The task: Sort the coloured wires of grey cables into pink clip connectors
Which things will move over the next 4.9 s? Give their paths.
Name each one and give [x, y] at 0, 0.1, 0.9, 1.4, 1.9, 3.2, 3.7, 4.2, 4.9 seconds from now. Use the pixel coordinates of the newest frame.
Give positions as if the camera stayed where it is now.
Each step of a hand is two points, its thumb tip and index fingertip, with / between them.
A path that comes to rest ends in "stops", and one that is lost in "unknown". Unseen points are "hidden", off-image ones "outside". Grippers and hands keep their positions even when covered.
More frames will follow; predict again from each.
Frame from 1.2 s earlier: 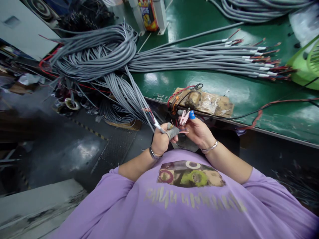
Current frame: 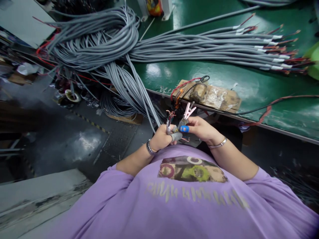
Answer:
grey cable with coloured wire ends: [168, 127] [168, 127] [168, 126] [168, 129] [155, 123] [154, 124] [156, 125] stops
left hand: [182, 136]/[178, 138] [182, 136]/[178, 138] [185, 134]/[178, 137] [186, 134]/[181, 139] [176, 123]/[175, 129] [175, 125]/[174, 129] [175, 125]/[175, 129] [177, 127]/[173, 134] [177, 130]/[173, 136]
right hand: [181, 131]/[182, 130] [182, 129]/[182, 129] [183, 126]/[184, 128] [179, 127]/[182, 127] [180, 124]/[184, 126] [181, 119]/[184, 121] [179, 125]/[182, 125] [184, 123]/[182, 117] [188, 114]/[189, 116]

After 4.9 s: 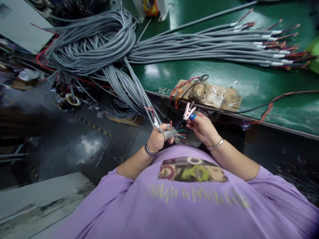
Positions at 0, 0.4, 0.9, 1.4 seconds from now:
grey cable with coloured wire ends: [157, 124] [161, 117] stops
left hand: [178, 131]/[173, 137] [185, 126]/[181, 132] [183, 124]/[179, 131] [184, 128]/[179, 133]
right hand: [188, 114]/[189, 116] [198, 103]/[185, 112] [198, 99]/[185, 109] [203, 99]/[185, 110]

